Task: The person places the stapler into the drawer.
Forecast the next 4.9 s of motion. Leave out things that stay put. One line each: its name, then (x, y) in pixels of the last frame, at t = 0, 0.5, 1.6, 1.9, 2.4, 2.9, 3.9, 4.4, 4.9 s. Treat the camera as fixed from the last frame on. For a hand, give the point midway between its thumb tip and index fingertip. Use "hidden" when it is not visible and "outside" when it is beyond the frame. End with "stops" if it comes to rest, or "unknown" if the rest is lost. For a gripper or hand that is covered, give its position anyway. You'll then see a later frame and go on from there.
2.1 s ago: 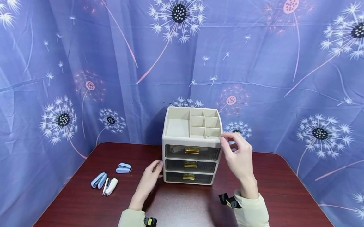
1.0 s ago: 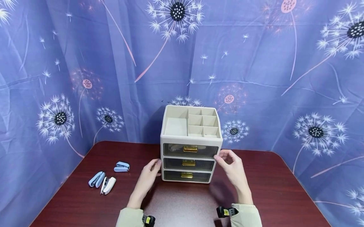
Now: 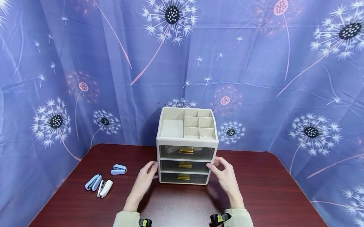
left hand: (160, 162) (160, 162) (167, 169) (178, 170) (188, 167) (188, 167) (188, 171) (184, 169) (183, 174)

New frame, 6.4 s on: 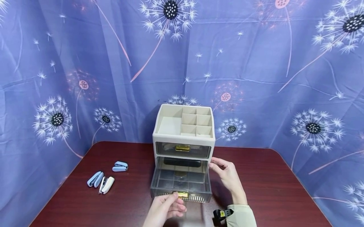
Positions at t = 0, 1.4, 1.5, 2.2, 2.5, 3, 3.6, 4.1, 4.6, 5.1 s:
white mini stapler: (106, 185) (106, 185) (106, 185) (106, 185) (106, 185) (109, 182) (109, 182) (108, 181) (121, 167) (147, 162)
left hand: (183, 199) (151, 198) (146, 196) (118, 177) (114, 177) (113, 182) (113, 181) (113, 179) (125, 166) (153, 161)

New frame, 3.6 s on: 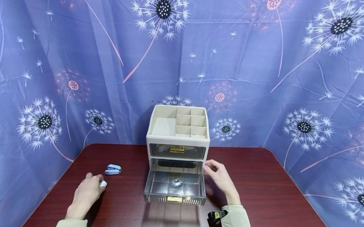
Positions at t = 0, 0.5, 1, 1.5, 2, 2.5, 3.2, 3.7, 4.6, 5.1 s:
white mini stapler: (101, 186) (100, 185) (113, 170) (140, 165) (169, 173) (184, 180) (188, 187) (188, 186) stops
left hand: (105, 185) (105, 183) (117, 169) (147, 164) (175, 172) (190, 181) (193, 189) (197, 186) (161, 171) (127, 171)

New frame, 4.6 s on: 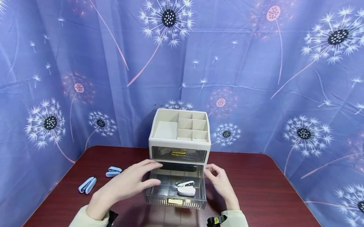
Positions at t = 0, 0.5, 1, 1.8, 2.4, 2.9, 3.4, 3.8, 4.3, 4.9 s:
blue mini stapler: (88, 185) (88, 185) (88, 185) (89, 184) (89, 179) (90, 176) (106, 166) (122, 164) (155, 170) (168, 173)
left hand: (163, 173) (129, 173) (103, 177) (91, 186) unknown

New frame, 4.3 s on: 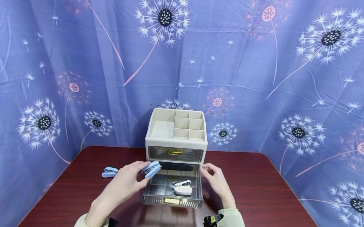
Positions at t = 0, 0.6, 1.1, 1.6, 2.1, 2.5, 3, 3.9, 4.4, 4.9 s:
blue mini stapler: (151, 170) (165, 172) (171, 176) (174, 177) stops
left hand: (151, 170) (167, 172) (169, 179) (172, 180) (175, 177) (169, 170) (143, 154) (120, 159) (116, 170) (113, 171)

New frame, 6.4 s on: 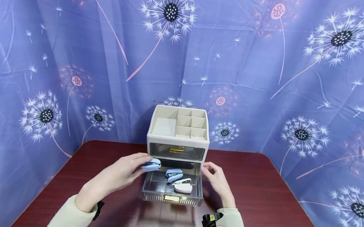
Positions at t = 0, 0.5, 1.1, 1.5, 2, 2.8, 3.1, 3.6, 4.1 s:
clear drawer with gold handle: (173, 183) (173, 183) (173, 183) (173, 183) (173, 183) (174, 183) (174, 183) (175, 178) (175, 172)
blue mini stapler: (151, 165) (162, 180) (164, 185) (164, 186) (165, 182) stops
left hand: (151, 165) (162, 178) (161, 183) (163, 181) (174, 187) (175, 201) (176, 200) (178, 190) (179, 176)

